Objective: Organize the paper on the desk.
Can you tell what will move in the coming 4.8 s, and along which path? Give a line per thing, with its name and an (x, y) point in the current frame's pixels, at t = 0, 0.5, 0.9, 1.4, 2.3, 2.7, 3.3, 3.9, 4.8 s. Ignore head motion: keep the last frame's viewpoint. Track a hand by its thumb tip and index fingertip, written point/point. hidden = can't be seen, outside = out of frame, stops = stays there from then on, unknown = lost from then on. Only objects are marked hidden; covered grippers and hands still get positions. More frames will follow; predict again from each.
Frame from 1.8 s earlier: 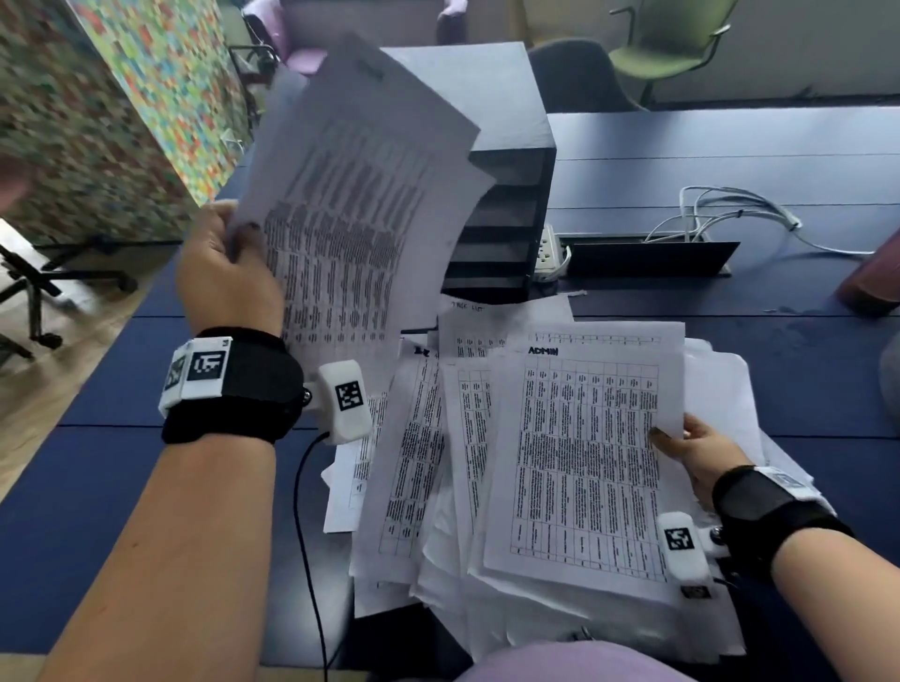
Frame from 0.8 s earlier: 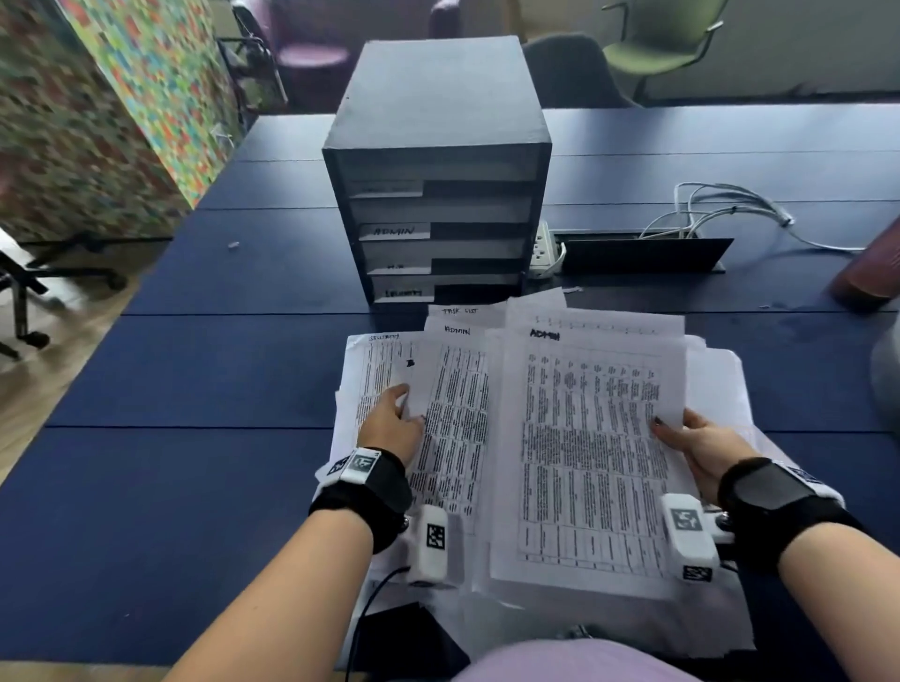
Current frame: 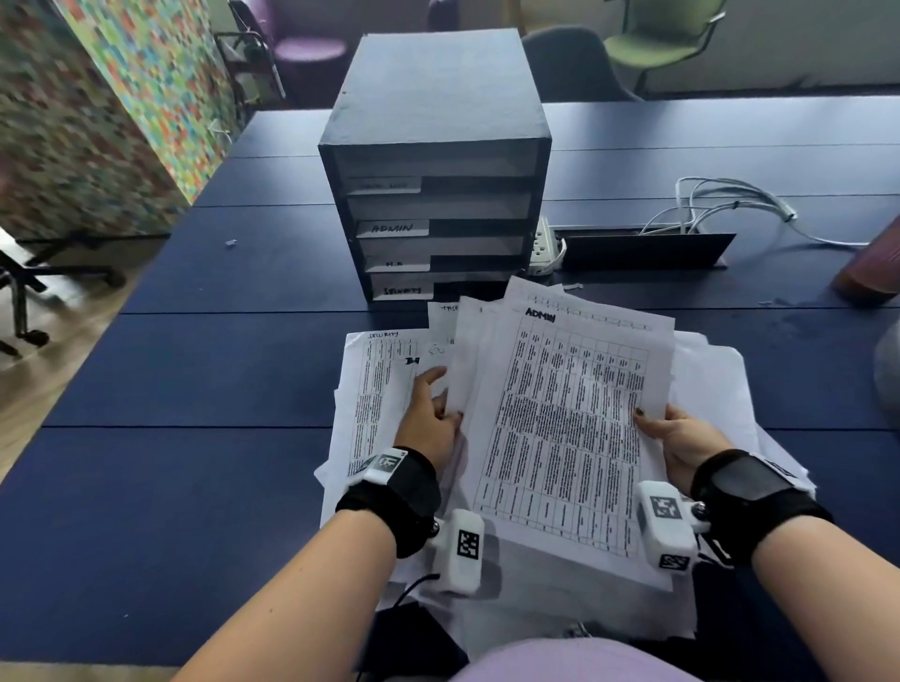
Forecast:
stack of printed ADMIN papers: (565, 429) (560, 439) (564, 419) (578, 453) (593, 456) (642, 453) (616, 446) (591, 432) (563, 463)
printed sheet headed HR: hidden (442, 375) (442, 375) (453, 419) (518, 323) (499, 457) (415, 407) (440, 412) (450, 428)
left hand: (450, 412)/(450, 375) (489, 427)/(477, 398) (484, 422)/(481, 394) (409, 413)/(401, 399) (395, 303)/(402, 297) (376, 381)/(393, 388) (298, 396)/(319, 373) (367, 379)/(385, 359) (363, 408)/(338, 397)
right hand: (629, 419)/(621, 401) (614, 424)/(611, 405) (616, 399)/(615, 391) (634, 435)/(636, 416) (650, 441)/(649, 425) (646, 442)/(648, 423) (657, 417)/(662, 406) (642, 409)/(637, 387) (609, 441)/(610, 416)

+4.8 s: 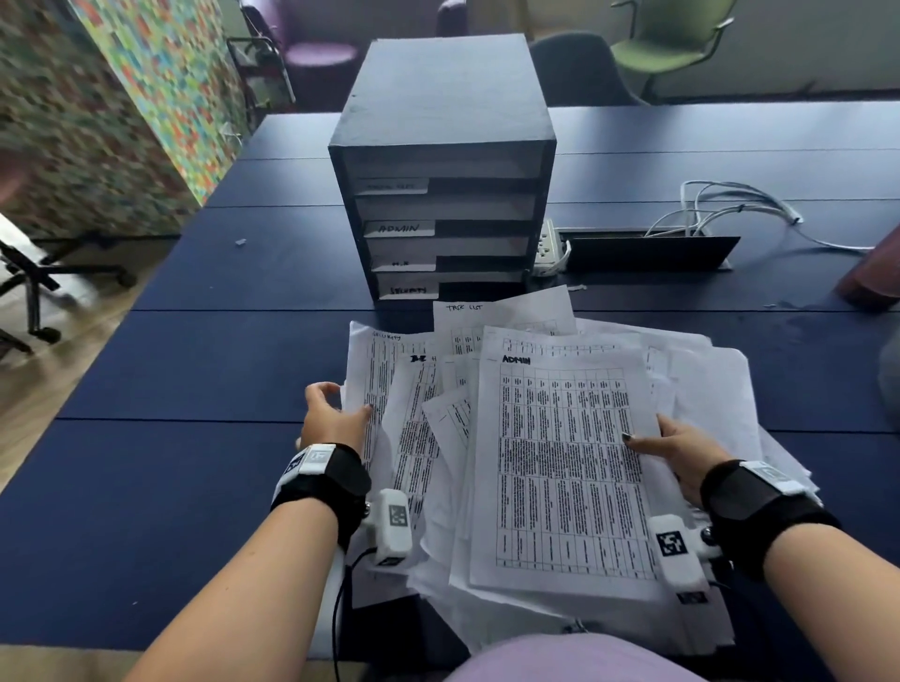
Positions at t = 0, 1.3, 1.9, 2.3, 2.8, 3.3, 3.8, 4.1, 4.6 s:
stack of printed ADMIN papers: (565, 461) (600, 410) (569, 432) (561, 451) (562, 451) (565, 453) (569, 477) stops
printed sheet with table: (352, 408) (375, 227) (460, 396) (454, 435) (454, 435) (454, 435) hidden hidden hidden
printed sheet with small ADMIN heading: hidden hidden hidden (350, 425) (369, 390) (361, 327) (501, 368) (491, 379) (495, 378)
left hand: (368, 404)/(344, 393) (255, 265)/(266, 233) (432, 412)/(449, 387) (346, 411)/(336, 398) (354, 392)/(364, 391) (280, 285)/(288, 290) (413, 395)/(435, 389) (359, 403)/(360, 373) (422, 437)/(402, 453)
right hand: (611, 440)/(612, 416) (665, 419)/(659, 382) (634, 419)/(625, 387) (606, 428)/(620, 406) (620, 445)/(620, 412) (623, 448)/(621, 423) (634, 452)/(623, 430) (620, 455)/(617, 433) (614, 441)/(616, 423)

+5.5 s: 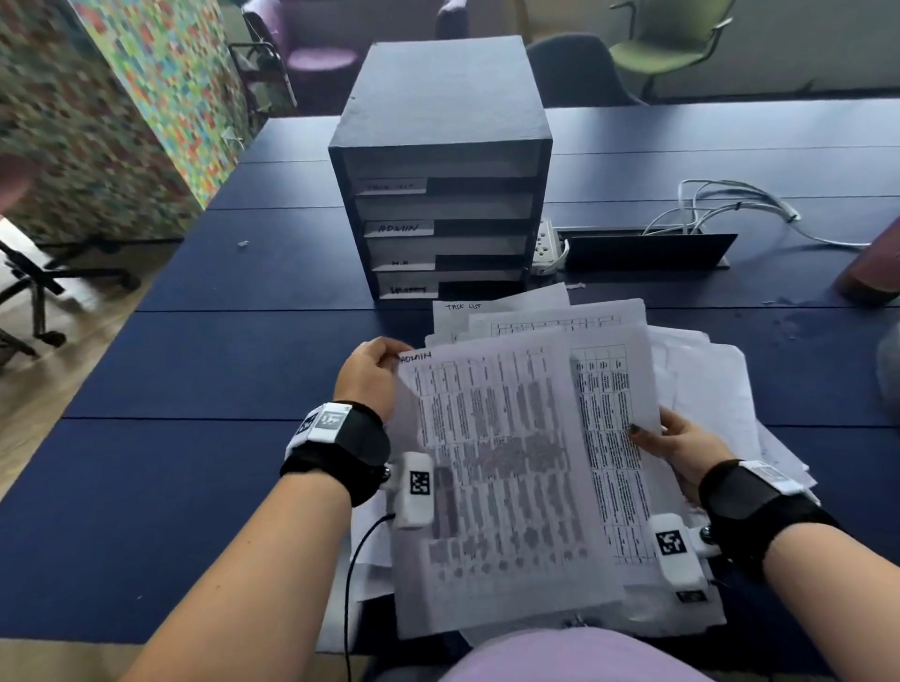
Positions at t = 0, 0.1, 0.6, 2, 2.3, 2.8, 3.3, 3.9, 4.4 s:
stack of printed ADMIN papers: (616, 436) (623, 408) (574, 418) (568, 452) (571, 450) (570, 449) (575, 447) (579, 448) (611, 486)
printed sheet with small ADMIN heading: (495, 475) (524, 452) (545, 459) (577, 462) (575, 458) (577, 456) (583, 456) (585, 457) (612, 502)
printed sheet with red heading: hidden hidden hidden hidden hidden (360, 452) (371, 366) (449, 287) (491, 418)
left hand: (388, 357)/(410, 354) (400, 345)/(425, 339) (470, 397)/(447, 389) (401, 408)/(382, 389) (410, 398)/(430, 427) (395, 428)/(381, 432) (366, 373)/(377, 379) (392, 296)/(404, 298) (370, 401)/(369, 401)
right hand: (640, 442)/(620, 412) (637, 438)/(618, 410) (626, 411)/(608, 400) (630, 434)/(626, 419) (627, 436)/(623, 420) (624, 437)/(623, 428) (633, 440)/(633, 422) (634, 442)/(636, 424) (642, 446)/(638, 424)

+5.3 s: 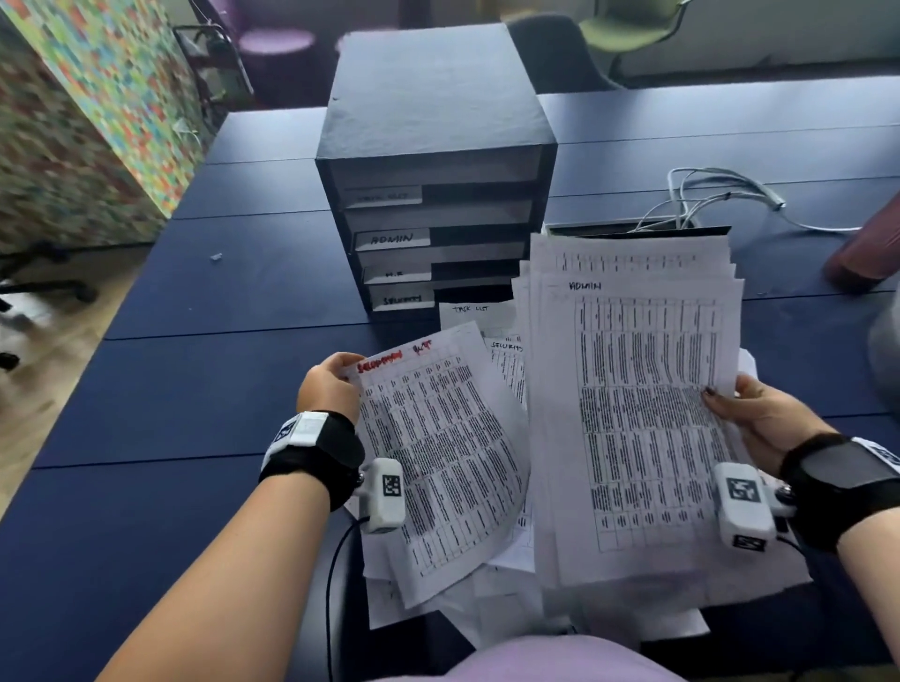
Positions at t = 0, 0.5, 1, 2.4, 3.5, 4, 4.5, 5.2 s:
stack of printed ADMIN papers: (636, 408) (576, 436) (584, 446) (583, 444) (583, 442) (623, 479) (620, 472) (637, 390)
printed sheet with small ADMIN heading: (644, 422) (579, 450) (588, 457) (588, 455) (587, 454) (624, 493) (621, 486) (642, 404)
printed sheet with red heading: (436, 457) (464, 434) stops
printed sheet headed TASK LIST: hidden hidden hidden (422, 407) (429, 261) (517, 405) (498, 406) (434, 453)
left hand: (338, 383)/(366, 362) (412, 383)/(417, 374) (371, 409)/(361, 399) (430, 413)/(397, 415) (401, 239)/(409, 230) (420, 408)/(436, 400) (376, 413)/(381, 415) (314, 411)/(336, 387)
right hand: (700, 397)/(688, 377) (620, 419)/(619, 393) (642, 431)/(640, 414) (642, 428)/(641, 418) (640, 431)/(640, 418) (646, 432)/(644, 416) (646, 429)/(648, 412) (700, 382)/(695, 360)

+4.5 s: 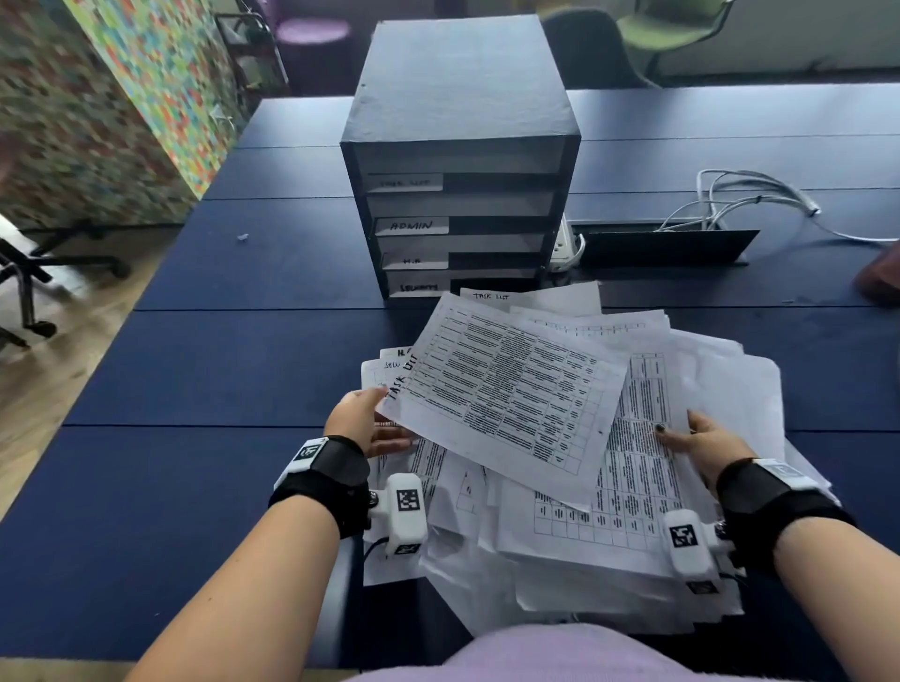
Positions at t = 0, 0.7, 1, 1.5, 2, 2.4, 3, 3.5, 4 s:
stack of printed ADMIN papers: (626, 471) (648, 389) (622, 377) (587, 451) stops
printed sheet with small ADMIN heading: (626, 485) (652, 403) (627, 394) (591, 460) stops
printed sheet headed TASK LIST: (506, 397) (440, 436) (454, 449) (462, 433) stops
printed sheet with bold ADMIN heading: hidden hidden hidden hidden hidden hidden (394, 375) (385, 371) (400, 308)
left hand: (385, 395)/(391, 397) (326, 388)/(349, 367) (364, 384)/(386, 362) (387, 388)/(396, 372) (373, 366)/(397, 398) (418, 387)/(389, 386) (419, 382)/(425, 388) (396, 394)/(389, 377) (357, 324)/(365, 336)
right hand: (655, 430)/(659, 414) (714, 384)/(711, 362) (691, 379)/(675, 349) (648, 434)/(642, 416) stops

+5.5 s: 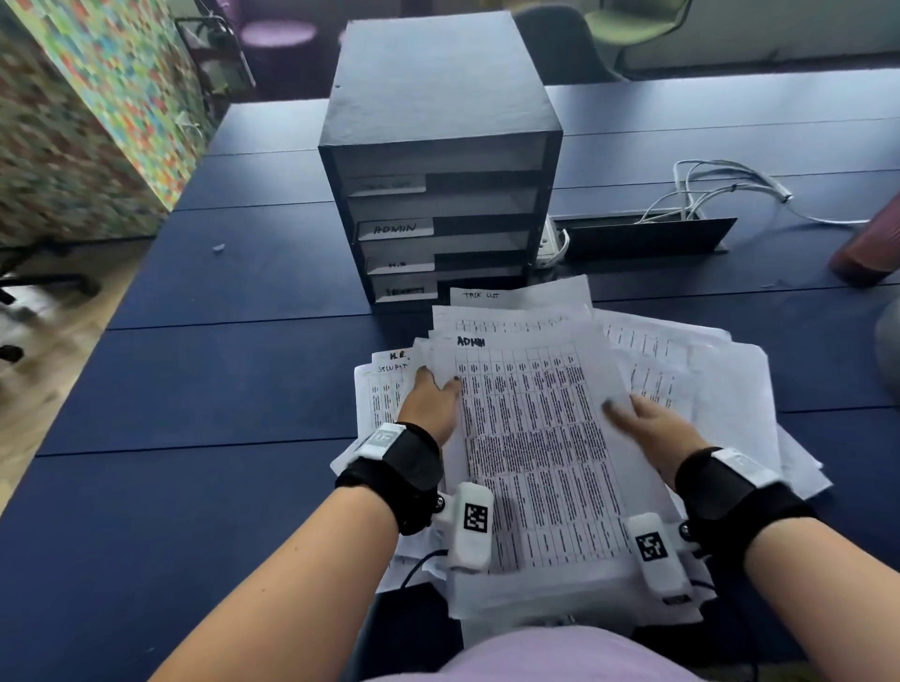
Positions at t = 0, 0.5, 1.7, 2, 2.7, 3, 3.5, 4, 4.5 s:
stack of printed ADMIN papers: (548, 447) (574, 438) (577, 435) (578, 440) (593, 470) (586, 484) (612, 544) (621, 410) (546, 440)
printed sheet with bold ADMIN heading: (534, 457) (574, 449) (578, 446) (578, 447) (593, 477) (579, 498) (600, 459) (625, 410) hidden
printed sheet with cursive admin heading: hidden (358, 456) (391, 277) (594, 273) (497, 387) (539, 377) (554, 396) (529, 466) (535, 458)
left hand: (453, 375)/(436, 373) (344, 425)/(347, 427) (383, 224)/(373, 239) (488, 314)/(489, 316) (385, 408)/(402, 375) (449, 374)/(454, 352) (444, 281)/(452, 286) (425, 363)/(435, 353) (438, 358)/(403, 352)
right hand: (601, 396)/(602, 399) (631, 422)/(631, 399) (634, 421)/(633, 401) (639, 426)/(640, 408) (638, 424)/(637, 405) (638, 425)/(637, 404) (635, 434)/(637, 408) (629, 410)/(634, 396) (619, 427)/(598, 396)

